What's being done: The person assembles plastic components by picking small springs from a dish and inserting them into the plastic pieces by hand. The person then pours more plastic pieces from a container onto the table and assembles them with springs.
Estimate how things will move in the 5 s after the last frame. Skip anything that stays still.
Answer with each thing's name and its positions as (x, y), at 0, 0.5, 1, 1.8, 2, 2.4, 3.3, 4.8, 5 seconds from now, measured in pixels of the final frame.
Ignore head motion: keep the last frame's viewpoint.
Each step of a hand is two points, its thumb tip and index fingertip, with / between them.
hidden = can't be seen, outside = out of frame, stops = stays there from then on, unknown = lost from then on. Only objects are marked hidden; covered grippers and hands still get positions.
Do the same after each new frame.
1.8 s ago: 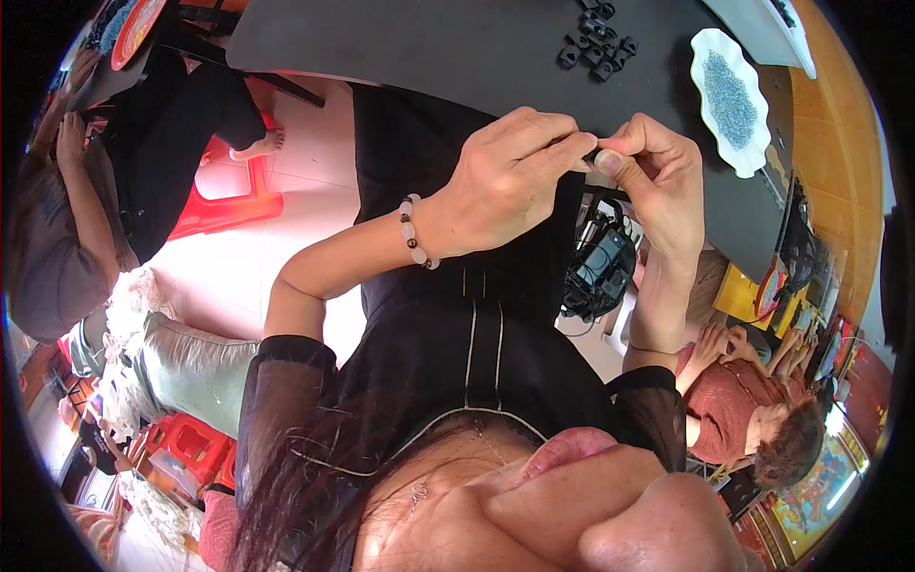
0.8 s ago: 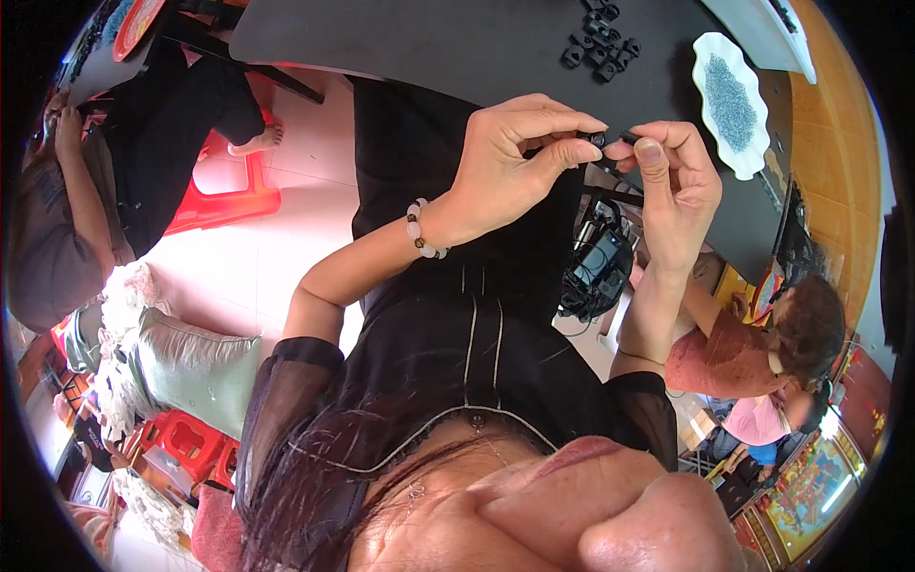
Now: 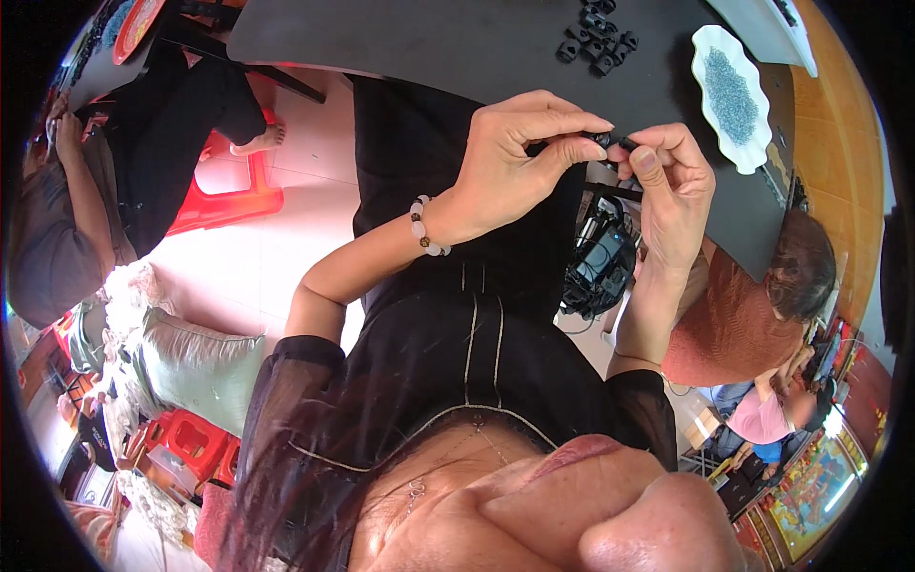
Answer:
black plastic housing: (600, 140) (603, 151) (605, 167) (635, 106) (642, 91) hidden hidden hidden hidden
black plastic housing: hidden hidden hidden hidden hidden hidden (621, 95) (622, 117) (622, 117)
left hand: (594, 153)/(603, 128) (597, 162)/(607, 137) (573, 159)/(605, 149) (591, 122)/(610, 111) (616, 117)/(636, 85) (546, 91)/(585, 87) (610, 99)/(608, 72) (621, 121)/(625, 104) (620, 123)/(625, 108)
right hand: (634, 147)/(628, 134) (625, 153)/(621, 150) (610, 166)/(617, 173) (599, 128)/(611, 142) (661, 93)/(664, 98) unknown

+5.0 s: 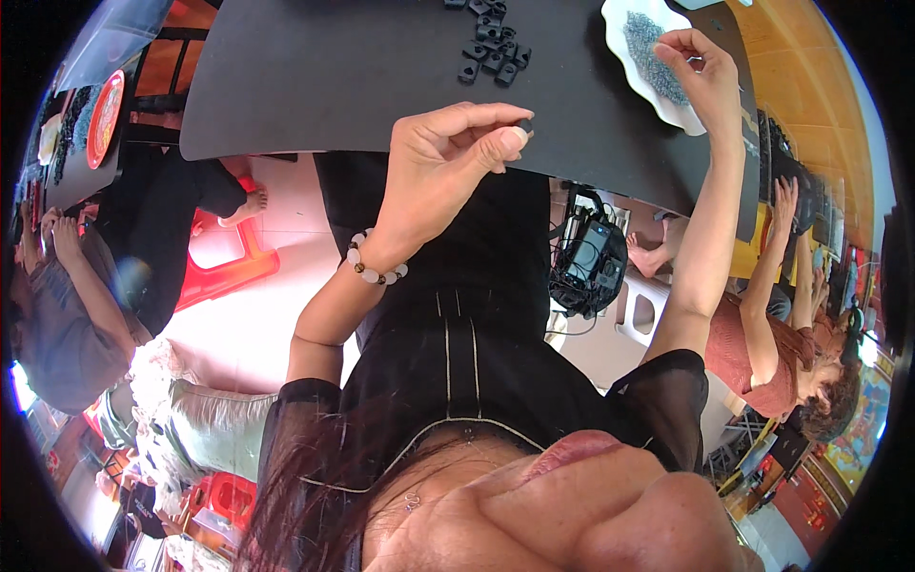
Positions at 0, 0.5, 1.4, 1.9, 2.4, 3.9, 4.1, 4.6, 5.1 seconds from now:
black plastic housing: (523, 127) (531, 137) (500, 143) (507, 152) (511, 163) (517, 155) (522, 161) (526, 197) (531, 140)
small metal spring: hidden (555, 138) (517, 158) hidden hidden hidden hidden hidden hidden
left hand: (520, 135)/(527, 116) (521, 144)/(535, 121) (476, 126)/(504, 133) (482, 139)/(513, 143) (496, 168)/(509, 150) (512, 167)/(515, 139) (514, 171)/(519, 145) (516, 204)/(521, 183) (536, 159)/(532, 119)
right hand: (662, 51)/(664, 43) (562, 147)/(580, 128) (529, 165)/(532, 153) (519, 162)/(524, 143) (521, 153)/(522, 132) (542, 158)/(547, 147) (544, 165)/(548, 154) (524, 206)/(542, 201) (552, 137)/(553, 125)

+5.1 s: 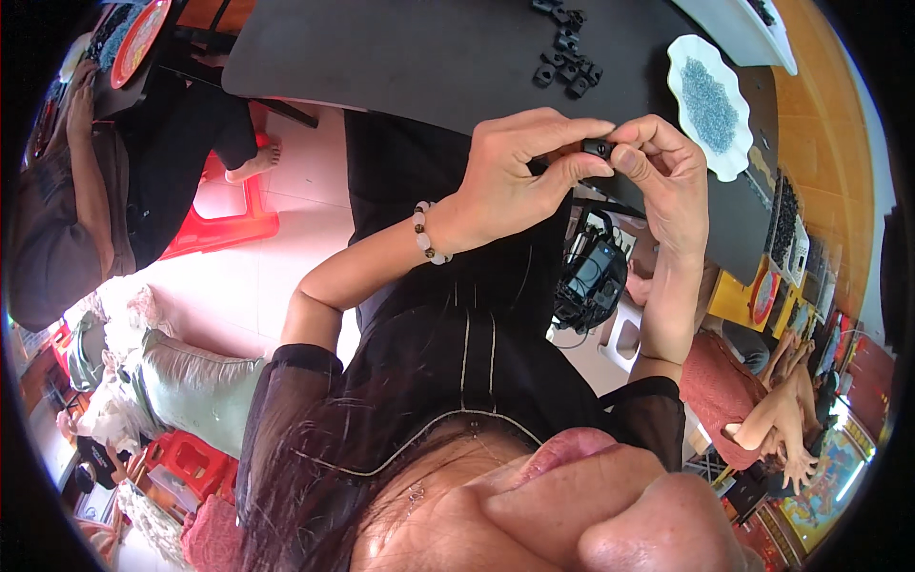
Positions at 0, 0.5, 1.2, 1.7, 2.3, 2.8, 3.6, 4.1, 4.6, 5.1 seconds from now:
black plastic housing: hidden hidden (577, 66) (579, 124) (590, 131) (593, 137) (597, 131) (601, 151) (580, 160) (545, 119)
left hand: (599, 166)/(604, 130) (560, 112)/(575, 106) (570, 100)/(568, 65) (582, 138)/(581, 110) (594, 147)/(594, 121) (597, 154)/(598, 128) (599, 147)/(602, 124) (597, 163)/(604, 139) (577, 172)/(588, 151) (544, 135)/(551, 110)
right hand: (618, 150)/(619, 140) outside (590, 71)/(589, 66) (626, 110)/(618, 105) (700, 87)/(699, 81) (699, 98)/(695, 93) (724, 86)/(712, 80) (645, 145)/(635, 146) (589, 153)/(595, 144) (606, 49)/(598, 36)

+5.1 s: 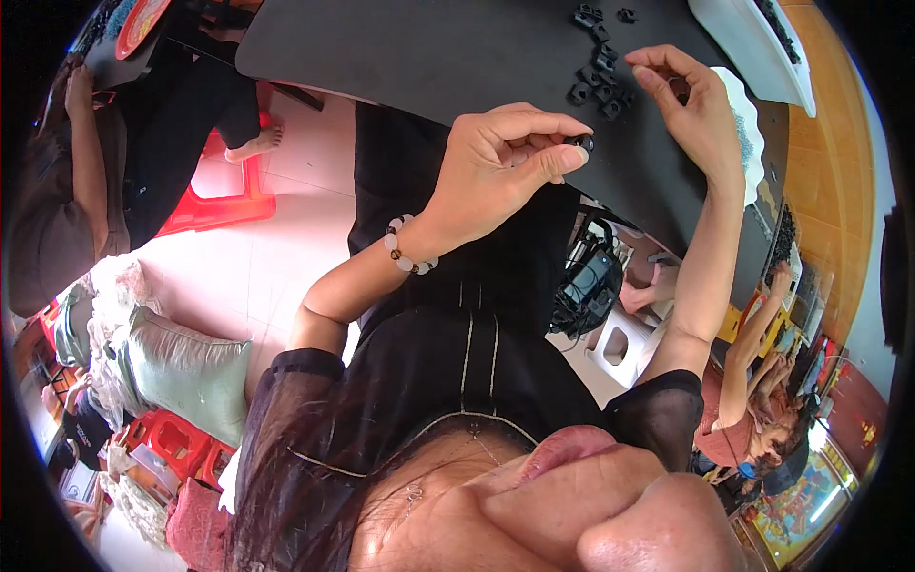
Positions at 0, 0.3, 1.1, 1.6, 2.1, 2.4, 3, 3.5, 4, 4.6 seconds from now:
black plastic housing: (580, 143) (583, 144) (582, 144) (579, 141) (576, 140) (577, 139) (604, 157) (610, 165) (604, 186) (608, 225)
small black plastic insert: hidden hidden hidden hidden hidden hidden (615, 161) (637, 175) (617, 189) hidden
left hand: (578, 160)/(586, 134) (580, 161)/(588, 136) (578, 158)/(587, 136) (576, 154)/(584, 132) (575, 154)/(581, 132) (577, 154)/(583, 132) (602, 163)/(609, 140) (603, 180)/(613, 150) (595, 192)/(611, 171) (574, 217)/(614, 209)
right hand: (639, 75)/(633, 61) (620, 83)/(617, 65) (650, 20)/(647, 15) (595, 13)/(596, 8) (597, 19)/(598, 13) (607, 18)/(607, 8) (620, 167)/(627, 153) (638, 186)/(642, 164) (619, 193)/(624, 184) (610, 233)/(621, 229)

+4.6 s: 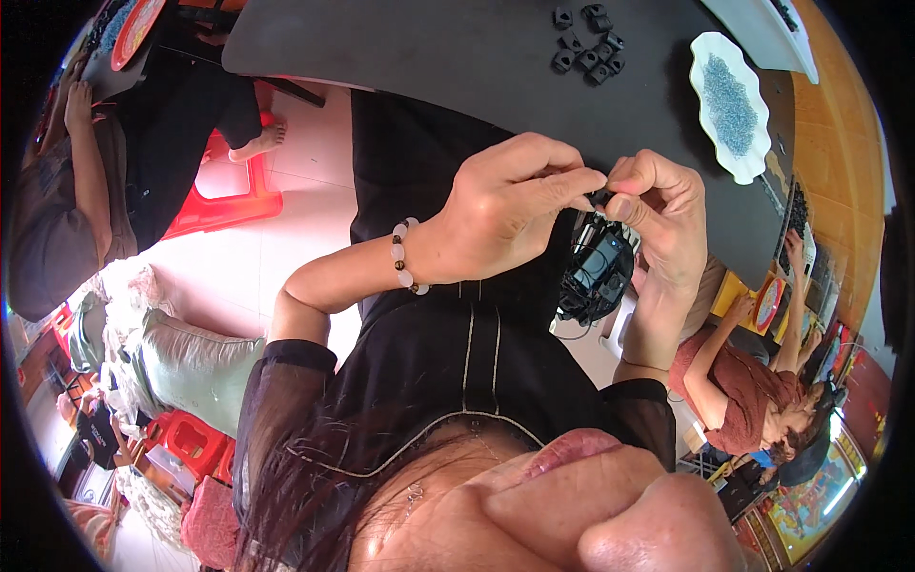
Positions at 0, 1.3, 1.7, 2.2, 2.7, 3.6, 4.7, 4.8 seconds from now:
black plastic housing: (599, 196) (705, 88) hidden hidden hidden hidden hidden hidden
left hand: (564, 189)/(602, 176) (620, 5)/(674, 15) unknown
right hand: (602, 204)/(615, 200) (728, 89)/(690, 71) unknown

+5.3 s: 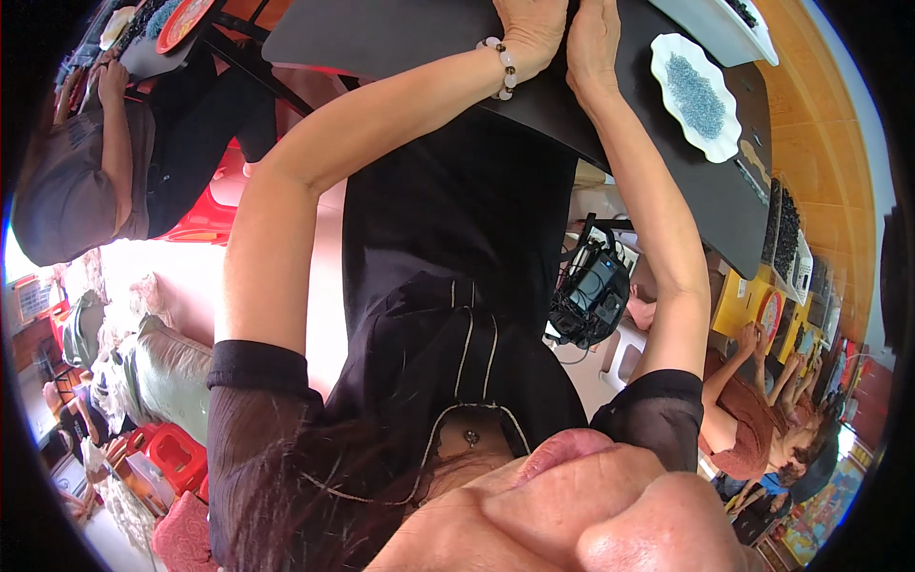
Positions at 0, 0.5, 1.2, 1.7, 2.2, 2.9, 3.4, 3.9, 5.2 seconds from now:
handful of black plastic pieces: (572, 14) (561, 37) (549, 28) stops
black plastic housing: hidden (535, 96) (535, 96) (535, 96) (535, 96) (558, 105) (576, 112) (588, 129) hidden
left hand: outside outside outside outside (523, 101)/(518, 88) (522, 87)/(517, 82) (562, 123)/(561, 110) (581, 130)/(593, 130) unknown
right hand: outside outside (691, 16)/outside (610, 21)/(596, 0) (611, 70)/(610, 58) (561, 100)/(570, 90) (584, 116)/(587, 101) (712, 95)/(711, 87) (696, 75)/(698, 71)

